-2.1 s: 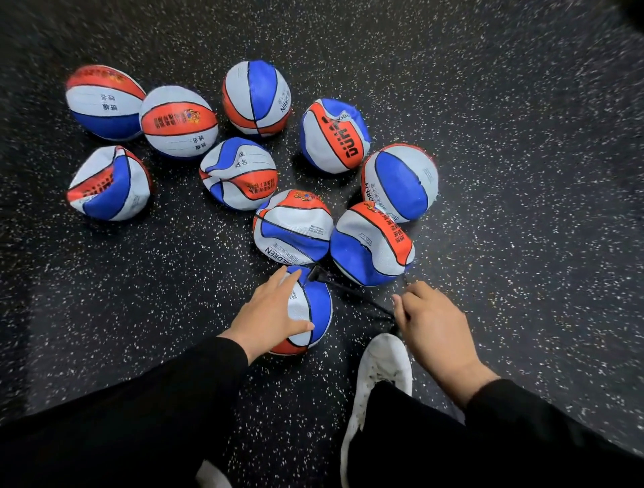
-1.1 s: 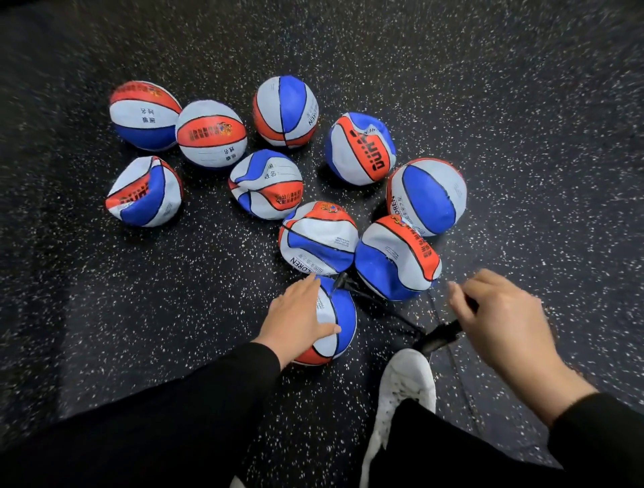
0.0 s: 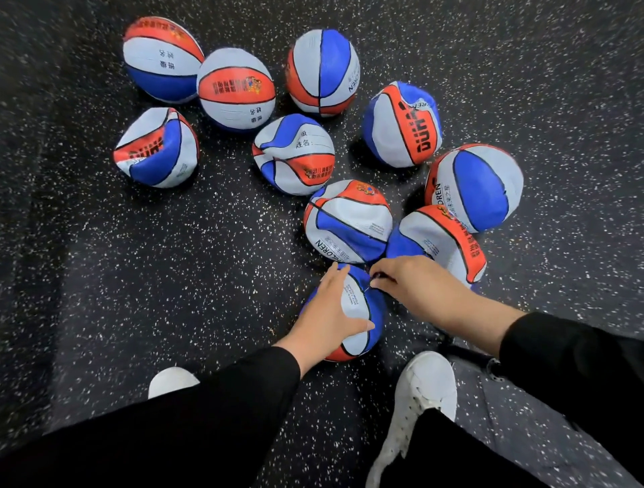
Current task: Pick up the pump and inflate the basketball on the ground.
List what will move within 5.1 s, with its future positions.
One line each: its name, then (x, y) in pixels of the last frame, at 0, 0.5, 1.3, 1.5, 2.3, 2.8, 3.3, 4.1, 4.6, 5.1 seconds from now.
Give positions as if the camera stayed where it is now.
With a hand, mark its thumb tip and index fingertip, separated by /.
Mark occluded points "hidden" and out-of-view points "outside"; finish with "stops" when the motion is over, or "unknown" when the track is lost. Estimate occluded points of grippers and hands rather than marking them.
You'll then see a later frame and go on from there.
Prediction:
black hand pump with hose: (483, 361) (483, 361) (483, 361) (483, 361) (467, 354) (508, 362) (512, 355) (523, 349) (464, 338) (471, 349)
left hand: (370, 324)/(344, 264) (376, 326)/(349, 266) (369, 319)/(342, 263) (366, 321)/(348, 268) (372, 308)/(344, 265) (371, 307)/(344, 262) (371, 309)/(345, 262) (374, 304)/(347, 260) (377, 306)/(349, 258) (378, 330)/(358, 256)
right hand: (372, 279)/(372, 278) (393, 340)/(382, 321) (367, 283)/(380, 295) (411, 257)/(426, 264) (464, 342)/(473, 356) (501, 305)/(526, 342) (505, 299)/(531, 336) (525, 280)/(558, 321) (459, 328)/(482, 356) (466, 311)/(483, 344)

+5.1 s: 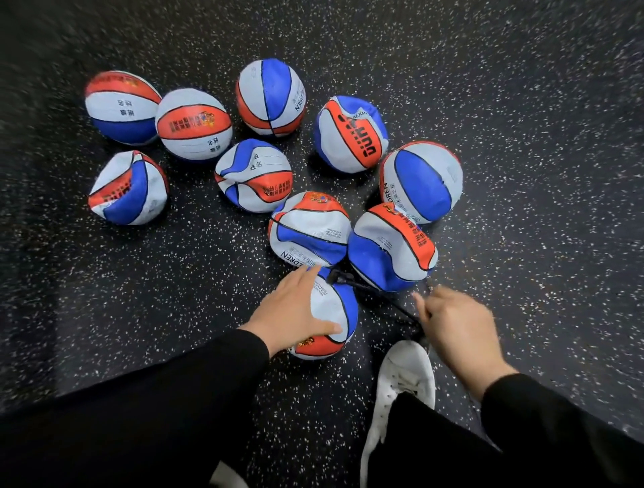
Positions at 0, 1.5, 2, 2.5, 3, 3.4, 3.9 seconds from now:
black hand pump with hose: (420, 330) (411, 320) (440, 324) (422, 330) (416, 324) (441, 320) (428, 333)
right hand: (417, 297)/(436, 324) (415, 311)/(425, 327) (441, 262)/(466, 287) (412, 299)/(434, 322) (414, 310)/(433, 333) (435, 255)/(461, 283) (419, 294)/(442, 317)

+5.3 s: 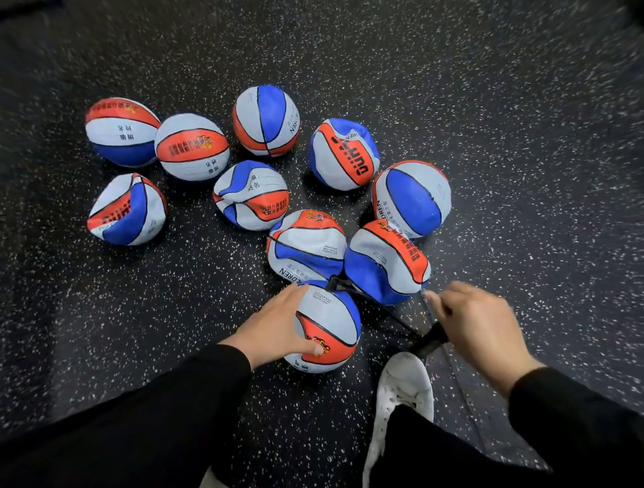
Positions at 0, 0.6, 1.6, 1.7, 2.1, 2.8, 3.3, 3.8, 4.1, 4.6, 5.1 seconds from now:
black hand pump with hose: (433, 339) (400, 325) (444, 332) (428, 347) (429, 346) (433, 340) (414, 334) (427, 341) (421, 345) (395, 326) (432, 332)
right hand: (425, 292)/(450, 319) (401, 328)/(424, 346) (444, 266)/(471, 292) (426, 303)/(447, 330) (419, 303)/(442, 326) (426, 298)/(442, 314) (414, 322)/(429, 340) (426, 299)/(442, 319) (419, 316)/(438, 333) (397, 325)/(413, 344) (435, 273)/(454, 295)

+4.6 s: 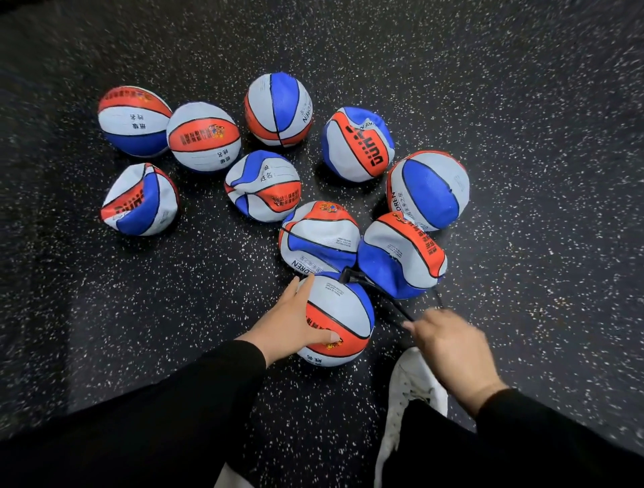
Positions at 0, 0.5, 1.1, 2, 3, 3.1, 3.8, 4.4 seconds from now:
black hand pump with hose: (411, 321) (451, 328) (450, 329) (444, 344) (436, 340) (446, 339) (421, 326) (444, 341)
left hand: (339, 339)/(316, 269) (337, 340)/(315, 271) (343, 335)/(314, 271) (345, 332)/(322, 272) (344, 337)/(320, 273) (347, 339)/(321, 274) (346, 336)/(318, 272) (342, 300)/(331, 270)
right hand: (413, 319)/(429, 339) (455, 267)/(474, 290) (456, 264)/(478, 288) (443, 306)/(459, 329) (432, 311)/(448, 332) (448, 291)/(463, 316) (421, 324)/(438, 338) (345, 267)/(377, 280)

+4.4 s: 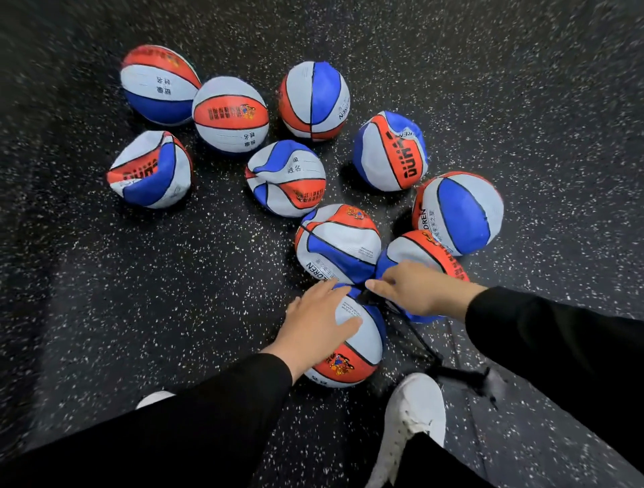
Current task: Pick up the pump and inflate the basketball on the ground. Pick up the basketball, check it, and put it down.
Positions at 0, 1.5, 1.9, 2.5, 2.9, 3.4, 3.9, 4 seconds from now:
red, white and blue basketball: (342, 338) (340, 341) (328, 342) (321, 342) (264, 282) hidden hidden hidden
black hand pump with hose: (466, 378) (467, 369) (445, 374) (445, 374) (445, 374) hidden hidden hidden
left hand: (358, 314)/(348, 280) (358, 315)/(359, 293) (344, 328)/(327, 284) (271, 314)/(304, 333) (197, 269)/(252, 271) unknown
right hand: (368, 280)/(399, 299) (408, 267)/(414, 266) (340, 312)/(341, 318) (333, 311)/(339, 309) (274, 243)/(298, 243) unknown

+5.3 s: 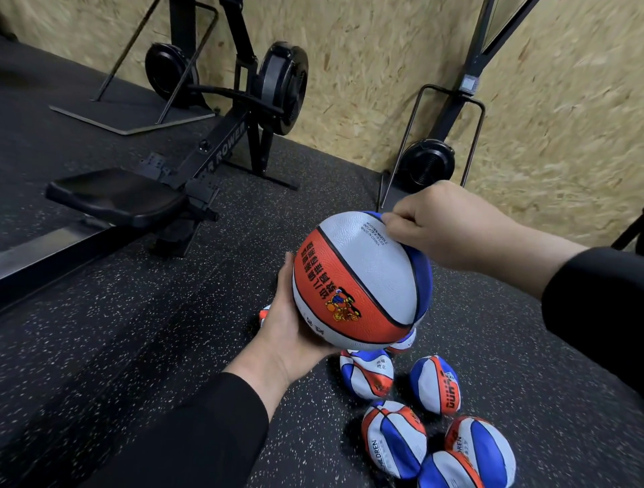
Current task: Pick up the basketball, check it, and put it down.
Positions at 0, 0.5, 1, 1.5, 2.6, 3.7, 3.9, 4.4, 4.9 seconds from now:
red, white and blue basketball: (362, 281) (350, 286) (286, 257) (253, 303) (268, 273) (268, 280) stops
deflated red, white and blue basketball: (265, 316) (265, 316) (265, 316) (265, 316) (265, 316) (289, 322) (292, 321) (369, 294) (447, 319)
metal inflation needle: hidden (402, 205) (361, 245) hidden hidden hidden hidden hidden (505, 322)
left hand: (291, 253)/(344, 262) (287, 258)/(336, 272) (233, 244)/(281, 250) (211, 286)/(236, 292) (261, 264)/(252, 263) (276, 316)/(273, 327) (282, 322)/(276, 326) (339, 288)/(336, 281) (389, 287)/(401, 292)
right hand: (384, 214)/(428, 227) (405, 192)/(422, 226) (373, 250)/(363, 263) (297, 309)/(287, 318) (285, 269)/(280, 275) (301, 306)/(299, 313) (309, 308)/(304, 315) (417, 292)/(401, 291) (511, 333)/(496, 346)

